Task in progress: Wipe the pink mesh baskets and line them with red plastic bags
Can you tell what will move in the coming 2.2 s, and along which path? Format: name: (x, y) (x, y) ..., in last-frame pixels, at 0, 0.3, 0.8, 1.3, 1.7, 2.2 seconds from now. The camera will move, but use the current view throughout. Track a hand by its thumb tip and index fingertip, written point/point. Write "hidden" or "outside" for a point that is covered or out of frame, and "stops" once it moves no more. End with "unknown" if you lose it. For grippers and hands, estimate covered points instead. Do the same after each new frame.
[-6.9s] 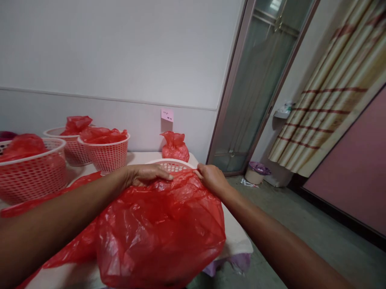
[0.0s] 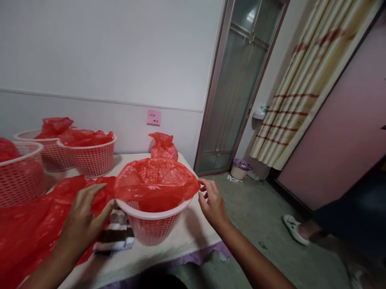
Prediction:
left hand: (119, 205)/(113, 187) (133, 202)/(136, 185) (141, 189)/(145, 184) (147, 197)/(143, 205) (145, 200)/(144, 205) (139, 210)/(145, 205)
right hand: (201, 192)/(197, 180) (197, 194)/(191, 184) (187, 191)/(183, 191) (176, 195)/(179, 189) (171, 199)/(178, 192) (184, 197)/(181, 198)

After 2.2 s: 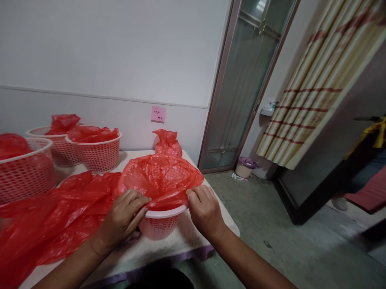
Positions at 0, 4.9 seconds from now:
pink mesh basket: (160, 211) (154, 205)
red plastic bag: (161, 179) (145, 187)
left hand: (144, 206)/(150, 202) (110, 211)/(106, 208)
right hand: (190, 195)/(187, 196) (196, 169)/(193, 165)

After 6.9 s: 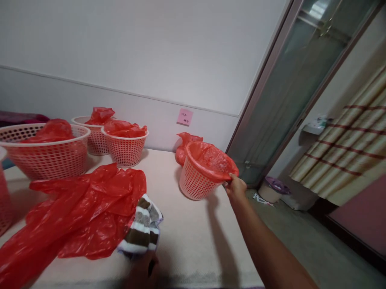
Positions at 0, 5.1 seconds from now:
pink mesh basket: (203, 173) (213, 166)
red plastic bag: (210, 160) (218, 150)
pink mesh basket: (125, 147) (192, 269)
red plastic bag: (125, 129) (169, 223)
left hand: (156, 264)/(157, 267) (139, 284)/(144, 266)
right hand: (231, 167)/(230, 171) (203, 271)/(197, 261)

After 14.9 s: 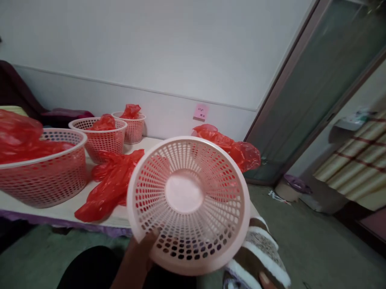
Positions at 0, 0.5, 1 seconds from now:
pink mesh basket: (188, 202) (172, 184) (169, 174)
left hand: (160, 226)/(155, 210) (152, 197)/(156, 197) (143, 189)/(148, 191)

